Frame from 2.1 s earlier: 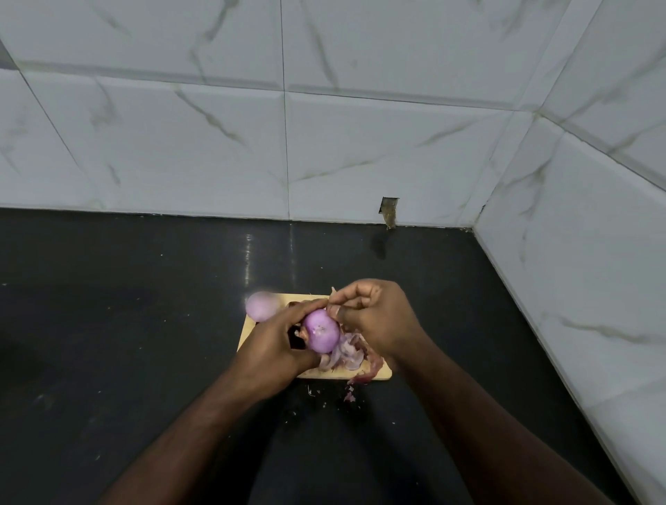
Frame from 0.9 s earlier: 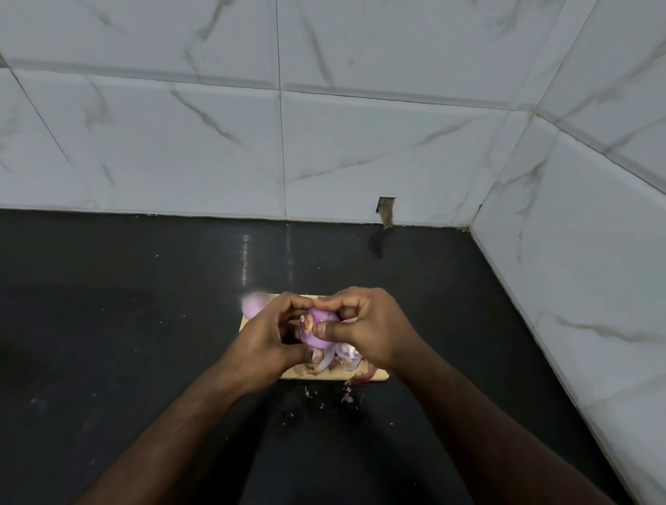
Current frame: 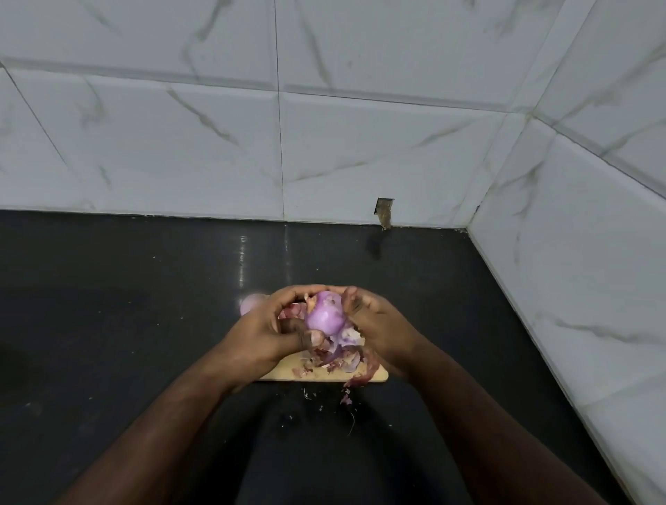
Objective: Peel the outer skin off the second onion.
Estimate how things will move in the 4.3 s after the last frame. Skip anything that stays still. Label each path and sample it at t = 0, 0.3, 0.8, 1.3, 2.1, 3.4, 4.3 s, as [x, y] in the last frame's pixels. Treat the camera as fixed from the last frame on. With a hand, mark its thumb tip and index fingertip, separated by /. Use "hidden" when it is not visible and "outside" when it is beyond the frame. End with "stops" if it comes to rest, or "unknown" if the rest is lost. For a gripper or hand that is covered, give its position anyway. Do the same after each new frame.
purple onion: [326, 313] [319, 314] [309, 318] [306, 320] [277, 312] [288, 300] [290, 302]
left hand: [326, 340]/[324, 292] [318, 335]/[321, 298] [313, 310]/[319, 305] [310, 314]/[313, 305] [276, 298]/[285, 301] [289, 295]/[295, 287] [286, 297]/[298, 287]
right hand: [337, 291]/[320, 299] [324, 330]/[316, 327] [331, 333]/[321, 291] [333, 328]/[332, 329] [337, 322]/[323, 292] [331, 293]/[329, 283] [333, 293]/[327, 295]

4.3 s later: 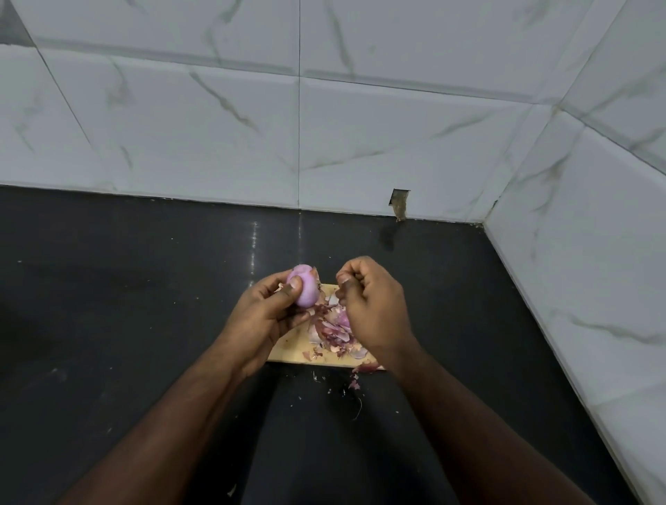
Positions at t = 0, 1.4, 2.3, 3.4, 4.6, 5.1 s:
purple onion: [304, 285] [303, 291] [314, 284] [330, 300] [344, 301] [346, 299]
left hand: [300, 279]/[312, 271] [296, 271]/[321, 290] [305, 272]/[322, 283] [325, 297]/[324, 281] [331, 298]/[336, 290] [330, 295]/[337, 281]
right hand: [346, 278]/[341, 280] [321, 284]/[318, 283] [334, 285]/[332, 289] [332, 301]/[331, 275] [357, 302]/[344, 289] [360, 295]/[348, 282]

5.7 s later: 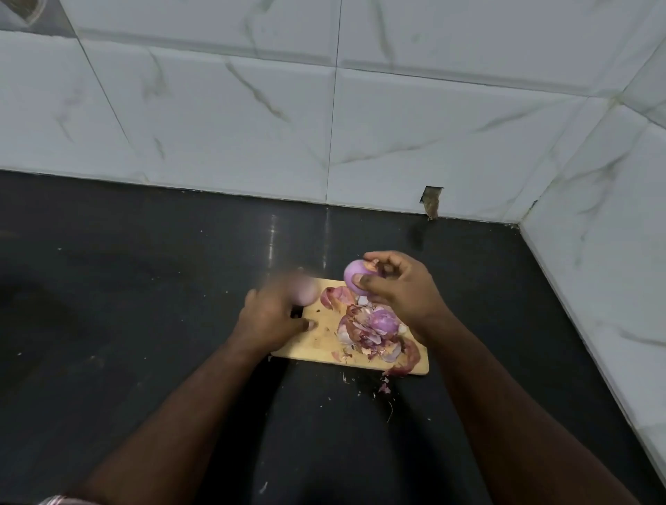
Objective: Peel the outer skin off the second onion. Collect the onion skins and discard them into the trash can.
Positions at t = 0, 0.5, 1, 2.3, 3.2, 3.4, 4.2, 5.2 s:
purple onion: [360, 277] [308, 287] [300, 296] stops
pale pink onion: [302, 289] [260, 282] [273, 287] [349, 289] [305, 332] [301, 339] hidden [323, 334]
bunch of onion skins: [369, 328] [369, 328] [369, 328] [369, 328] [369, 328] [369, 328] [374, 332] [384, 319]
left hand: [315, 323]/[298, 268] [259, 273]/[269, 282] [269, 275]/[286, 284] [339, 278]/[344, 276] [309, 354]/[310, 314] [301, 348]/[300, 313] [348, 345]/[345, 286] [364, 336]/[372, 310]
right hand: [358, 279]/[364, 256] [302, 292]/[308, 273] [286, 281]/[289, 258] [357, 283]/[354, 276] [389, 327]/[383, 313] [412, 394]/[419, 375] [394, 337]/[419, 321] [370, 330]/[368, 310]

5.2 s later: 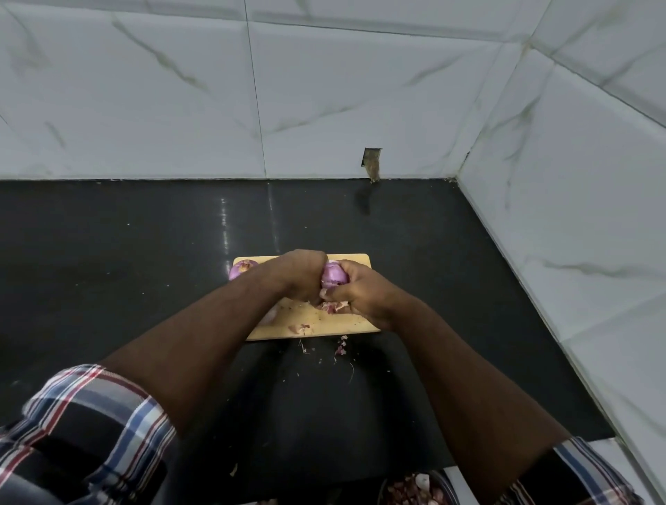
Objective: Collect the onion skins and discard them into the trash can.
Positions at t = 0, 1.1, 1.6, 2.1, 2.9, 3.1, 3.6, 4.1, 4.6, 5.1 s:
bunch of onion skins: [333, 285] [330, 278] [319, 271] [309, 289] [235, 305] [239, 313] [234, 352] [222, 367] [199, 376] [173, 388]
left hand: [318, 306]/[324, 279] [337, 233]/[352, 258] [317, 242]/[346, 250] [309, 253]/[332, 262] [246, 266]/[247, 258] [225, 253]/[242, 276] [229, 295]/[225, 328] [231, 334]/[233, 337] [208, 330]/[211, 338] [175, 323]/[186, 346]
right hand: [322, 299]/[318, 280] [325, 278]/[327, 269] [312, 269]/[315, 260] [317, 294]/[304, 250] [317, 320]/[302, 304] [298, 289]/[293, 264] [344, 330]/[326, 313] [344, 319]/[321, 301] [332, 352]/[354, 327] [238, 369]/[240, 334]

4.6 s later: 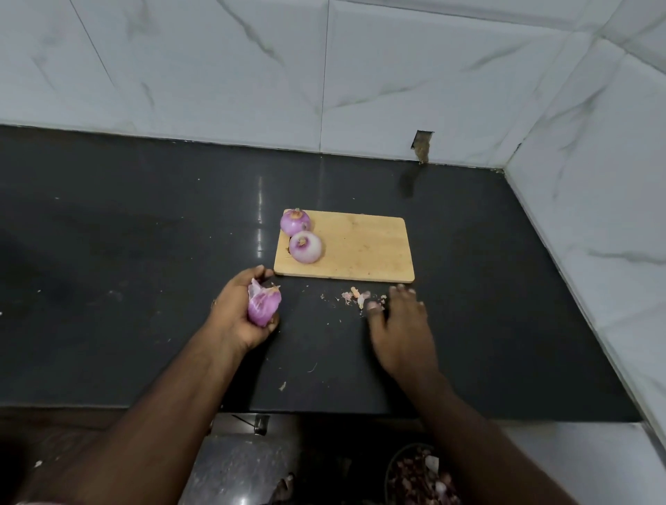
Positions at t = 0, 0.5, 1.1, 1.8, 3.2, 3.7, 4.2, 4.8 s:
bunch of onion skins: [262, 303] [244, 306] [225, 324] [236, 321] [284, 444] [279, 439] [380, 486] outside
left hand: [268, 269]/[272, 276] [245, 256]/[253, 277] [228, 278]/[223, 301] [240, 283]/[239, 290] [267, 406]/[283, 397] [274, 409]/[288, 396] [360, 430]/[382, 431] [473, 488]/[484, 504]
right hand: [373, 305]/[393, 289] [289, 308]/[293, 280] [269, 355]/[274, 348] [265, 311]/[247, 287] [287, 449]/[251, 435] [279, 429]/[267, 394] [380, 462]/[376, 437] outside

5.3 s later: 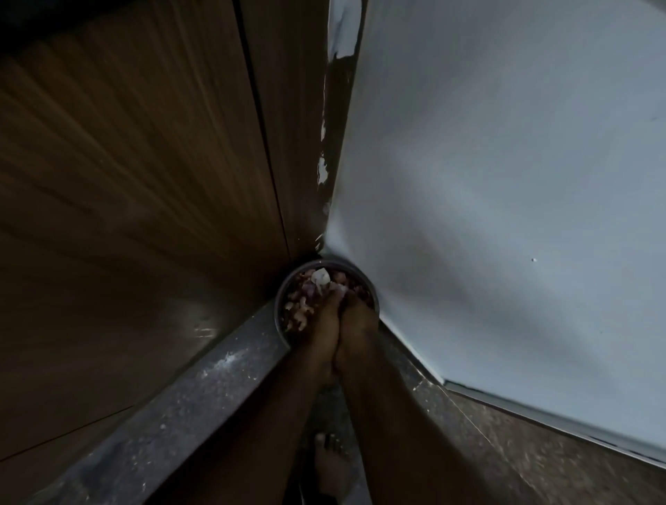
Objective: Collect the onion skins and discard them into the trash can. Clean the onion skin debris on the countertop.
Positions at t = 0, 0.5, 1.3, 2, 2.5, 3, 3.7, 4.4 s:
left hand: [338, 281]/[343, 292] [338, 233]/[360, 242] unknown
right hand: [344, 288]/[334, 289] [354, 216]/[326, 239] unknown

